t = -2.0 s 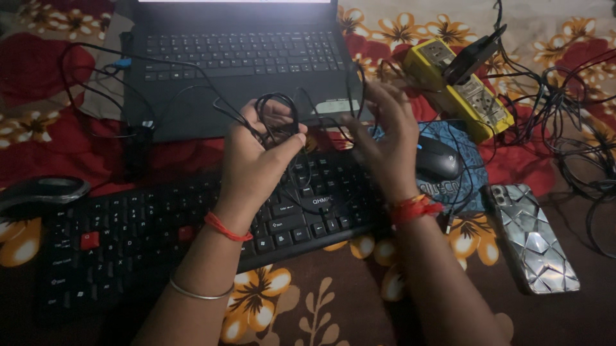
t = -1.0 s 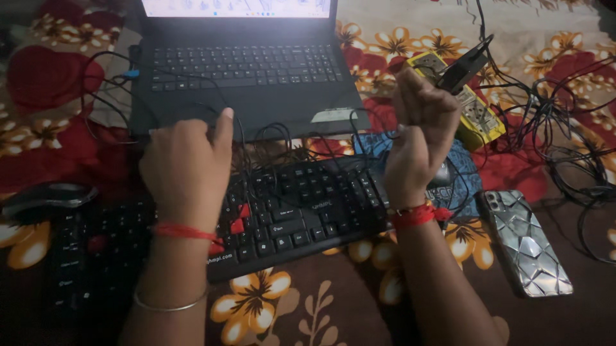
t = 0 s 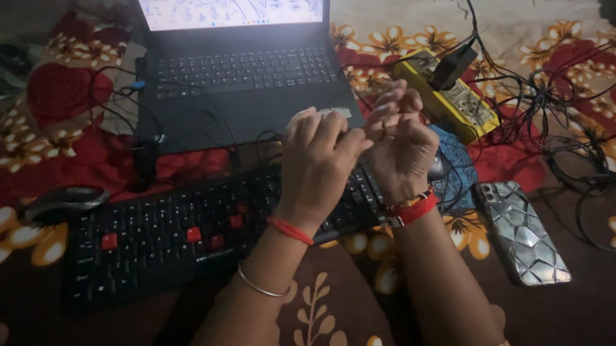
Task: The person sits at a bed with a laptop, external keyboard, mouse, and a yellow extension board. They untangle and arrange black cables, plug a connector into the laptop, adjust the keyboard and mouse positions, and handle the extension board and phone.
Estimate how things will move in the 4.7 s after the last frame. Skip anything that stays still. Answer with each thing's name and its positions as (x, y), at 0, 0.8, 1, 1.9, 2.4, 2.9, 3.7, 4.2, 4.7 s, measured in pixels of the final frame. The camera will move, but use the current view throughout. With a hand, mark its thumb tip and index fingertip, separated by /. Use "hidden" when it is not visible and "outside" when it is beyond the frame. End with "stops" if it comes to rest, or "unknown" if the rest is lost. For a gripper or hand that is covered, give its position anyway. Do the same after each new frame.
black charger cable: (371, 133) (366, 123) (366, 121) (349, 126) (338, 126) (341, 119) (344, 116) (348, 108) (347, 115)
left hand: (370, 146)/(355, 140) (337, 135)/(326, 138) (334, 132)/(319, 139) (309, 125)/(319, 141) (314, 127)/(324, 137) (322, 133)/(331, 137) (317, 125)/(331, 131) (321, 129)/(332, 143) (325, 136)/(323, 141)
right hand: (396, 125)/(416, 103) (387, 99)/(385, 80) (400, 95)/(401, 78) (385, 99)/(381, 88) (353, 110)/(335, 115) (347, 115)/(328, 105) (333, 119)/(322, 99) (339, 114)/(342, 86) (333, 119)/(334, 92)

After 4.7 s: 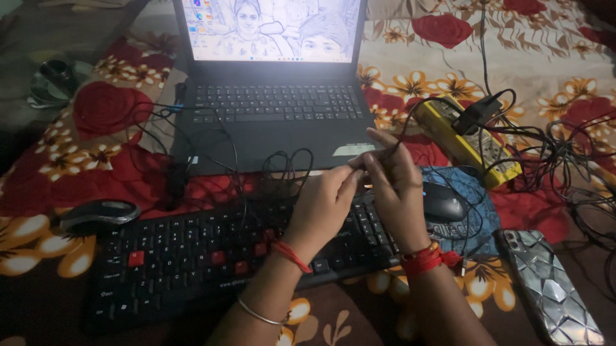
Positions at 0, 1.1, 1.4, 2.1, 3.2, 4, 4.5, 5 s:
left hand: (359, 173)/(356, 177) (360, 174)/(369, 179) (360, 175)/(359, 187) (362, 177)/(359, 187) (362, 176)/(369, 144) (360, 182)/(361, 171) (361, 180)/(362, 173) (350, 170)/(353, 162)
right hand: (369, 158)/(372, 132) (374, 155)/(362, 137) (371, 155)/(360, 137) (383, 154)/(367, 136) (391, 148)/(369, 148) (429, 139)/(437, 123) (423, 134)/(434, 112) (455, 137)/(445, 154)

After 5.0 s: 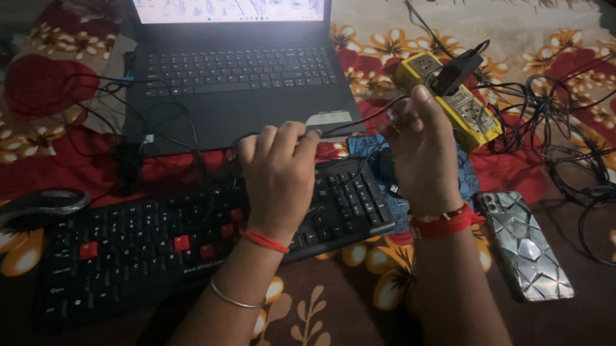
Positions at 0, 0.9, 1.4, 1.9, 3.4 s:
black charger cable: (358, 121) (346, 134) (344, 134) (341, 134) (336, 108)
left hand: (313, 139)/(315, 130) (308, 138)/(307, 117) (305, 150)/(307, 149) (300, 146)/(297, 150) (297, 141)/(290, 150)
right hand: (427, 95)/(416, 116) (383, 112)/(395, 133) (390, 112)/(387, 123) (392, 105)/(386, 120) (449, 99)/(482, 76)

